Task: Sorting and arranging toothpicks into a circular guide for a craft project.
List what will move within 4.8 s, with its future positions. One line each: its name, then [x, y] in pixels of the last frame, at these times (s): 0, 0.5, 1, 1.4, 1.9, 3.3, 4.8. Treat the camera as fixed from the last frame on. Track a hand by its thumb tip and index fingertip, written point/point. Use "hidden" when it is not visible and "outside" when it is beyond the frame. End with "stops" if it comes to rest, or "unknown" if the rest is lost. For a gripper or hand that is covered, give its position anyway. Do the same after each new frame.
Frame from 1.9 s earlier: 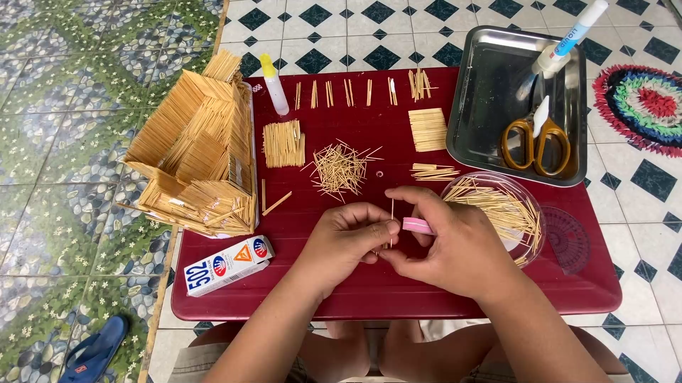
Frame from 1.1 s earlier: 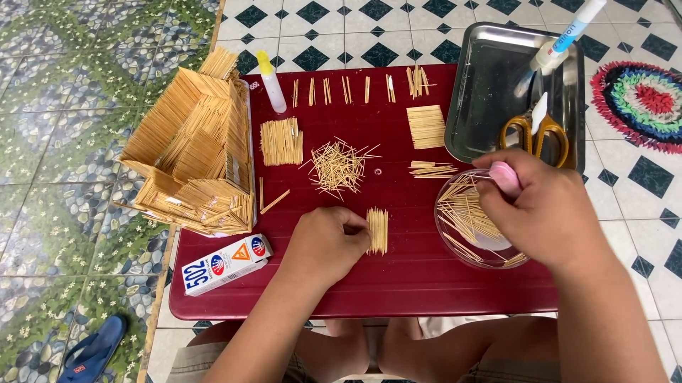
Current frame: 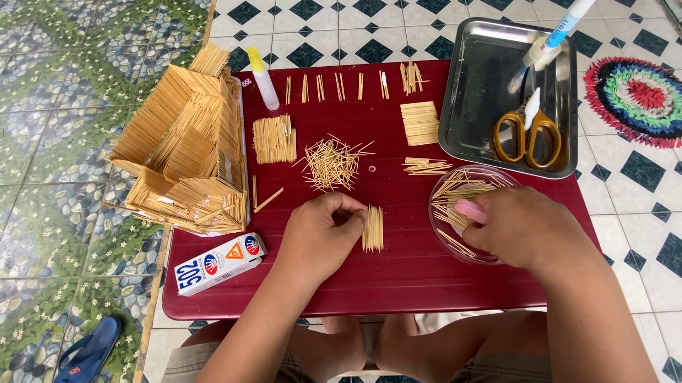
pink nail file: [471, 211] [419, 207] [409, 195] [423, 185] [404, 199] [405, 215] [419, 220]
wooden toothpick: hidden [384, 206] [385, 215] [385, 217] [381, 221] [384, 220] [389, 218]
left hand: [360, 220]/[363, 216] [386, 214]/[389, 212] [385, 226]/[383, 220] [385, 223]/[388, 224] [380, 219]/[386, 225] [383, 219]/[386, 229] [390, 221]/[392, 229]
right hand: [474, 233]/[491, 238] [402, 230]/[398, 227] [407, 205]/[404, 211] [419, 193]/[415, 206] [403, 209]/[399, 216] [404, 222]/[404, 232] [395, 256]/[395, 191]

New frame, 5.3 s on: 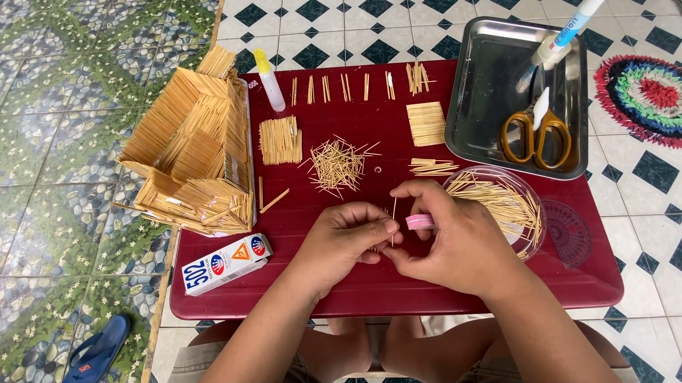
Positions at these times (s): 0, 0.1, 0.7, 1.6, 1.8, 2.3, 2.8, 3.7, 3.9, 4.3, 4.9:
pink nail file: [421, 221] [419, 223] [420, 223] [463, 195] [470, 191] [488, 211] [481, 212] [489, 204] [494, 204] [491, 202] [493, 181]
wooden toothpick: [393, 221] [393, 222] [393, 222] [382, 208] [376, 211] [365, 230] hidden hidden hidden hidden hidden
left hand: [391, 223]/[393, 231] [392, 224]/[394, 231] [395, 225]/[395, 230] [380, 210]/[389, 212] [376, 216]/[381, 215] [362, 235]/[359, 230] [365, 223]/[367, 222] [366, 225]/[369, 221] [366, 224]/[369, 220] [367, 224]/[371, 222] [391, 225]/[393, 216]
right hand: [400, 259]/[400, 194] [401, 260]/[399, 196] [399, 260]/[398, 195] [438, 203]/[435, 158] [442, 197]/[440, 157] [483, 232]/[500, 226] [485, 225]/[494, 227] [485, 215]/[501, 213] [491, 226]/[505, 209] [487, 207]/[499, 208] [454, 189]/[452, 187]

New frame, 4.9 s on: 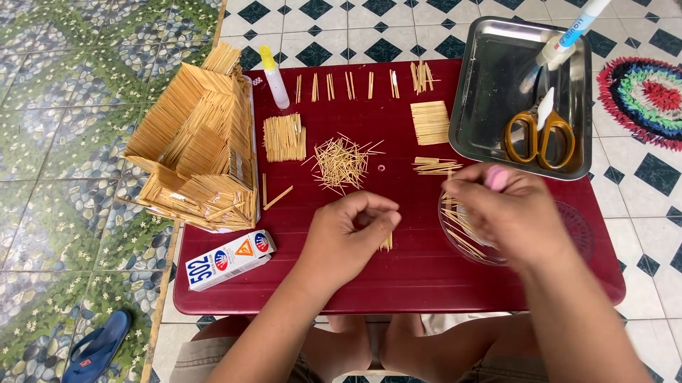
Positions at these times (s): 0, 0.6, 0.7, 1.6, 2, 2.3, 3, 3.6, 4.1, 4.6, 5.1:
pink nail file: [497, 179] [415, 213] [416, 214] [435, 183] [442, 177] [409, 211] [428, 184] [405, 210] [433, 183] [417, 225] [415, 226]
wooden toothpick: hidden [398, 208] [399, 210] [390, 211] [391, 214] [380, 213] [394, 221] [386, 224] [389, 220] [392, 217] [395, 219]
right hand: [457, 187]/[455, 185] [415, 219]/[410, 228] [409, 221]/[410, 233] [427, 190]/[422, 202] [434, 180]/[426, 188] [407, 215]/[401, 224] [421, 190]/[419, 203] [407, 214]/[409, 228] [433, 196]/[428, 204] [396, 263]/[396, 186] [397, 256]/[398, 192]

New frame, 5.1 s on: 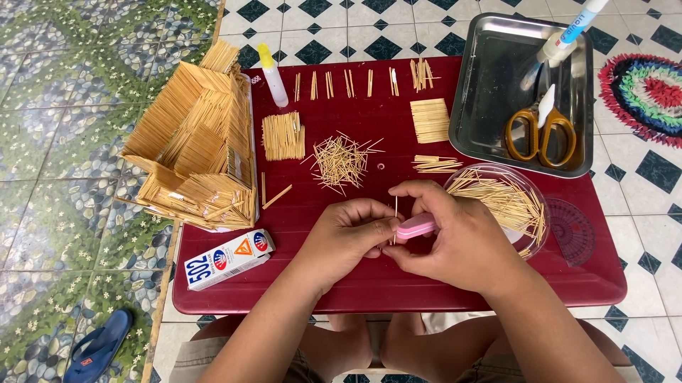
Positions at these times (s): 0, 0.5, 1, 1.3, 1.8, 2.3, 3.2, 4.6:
pink nail file: [416, 226] [416, 225] [438, 212] [506, 183] [497, 207] [507, 198] [418, 227] [442, 171]
wooden toothpick: [395, 219] [396, 219] [376, 213] [360, 221] hidden hidden hidden hidden
left hand: [398, 224]/[400, 223] [398, 223]/[397, 226] [375, 218]/[377, 222] [353, 231]/[354, 225] [368, 231]/[373, 226] [367, 223]/[371, 215] [395, 224]/[395, 221] [387, 223]/[393, 228]
right hand: [398, 256]/[398, 192] [399, 254]/[401, 192] [414, 241]/[421, 161] [503, 198]/[504, 167] [504, 228]/[511, 214] [503, 210]/[516, 204] [422, 218]/[413, 238] [445, 172]/[432, 189]

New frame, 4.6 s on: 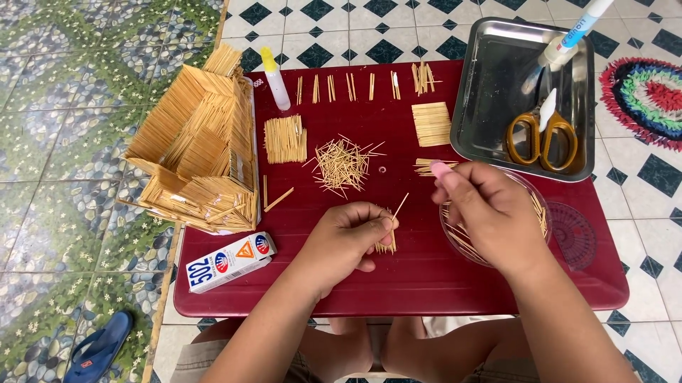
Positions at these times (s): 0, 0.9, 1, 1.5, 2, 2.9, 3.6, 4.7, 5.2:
pink nail file: [443, 173] [410, 204] [411, 202] [416, 199] [408, 212] [412, 215] [452, 195] [423, 221] [421, 219]
wooden toothpick: [394, 215] [360, 272] [360, 272] [362, 273] [392, 211] [395, 222] [391, 219] [395, 221] [396, 220]
left hand: [389, 225]/[395, 230] [368, 203]/[369, 201] [368, 239]/[352, 239] [352, 281]/[337, 283] [391, 225]/[391, 212] [394, 233]/[395, 227] [392, 230]/[393, 226] [401, 226]/[399, 230] [398, 224]/[399, 230]
right hand: [447, 175]/[434, 192] [417, 205]/[410, 220] [418, 201]/[411, 218] [419, 205]/[415, 217] [419, 211]/[415, 233] [414, 218]/[411, 233] [435, 220]/[429, 193] [400, 260]/[396, 193] [401, 258]/[398, 194]

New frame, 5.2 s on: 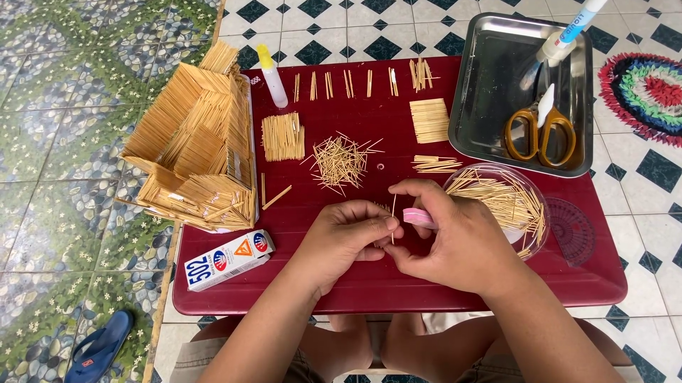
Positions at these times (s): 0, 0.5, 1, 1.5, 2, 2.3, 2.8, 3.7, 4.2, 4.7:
pink nail file: [419, 217] [418, 217] [430, 213] [435, 209] [433, 211] [435, 209] [441, 219] [447, 265] stops
wooden toothpick: [393, 218] [394, 218] [386, 215] [379, 212] [379, 208] [380, 207] [396, 215] [385, 229] stops
left hand: [396, 222]/[396, 227] [398, 221]/[396, 226] [387, 217]/[390, 219] [379, 215]/[383, 217] [379, 213]/[386, 212] [380, 212]/[385, 213] [385, 226]/[395, 219] [383, 238]/[367, 206] [382, 241]/[363, 211] [384, 239]/[364, 214]
right hand: [398, 256]/[395, 191] [402, 254]/[397, 191] [398, 261]/[409, 163] [411, 242]/[409, 173] [410, 240]/[406, 179] [414, 233]/[410, 178] [408, 216]/[399, 215] [399, 267]/[397, 268] [398, 271]/[393, 262] [398, 270]/[393, 261]

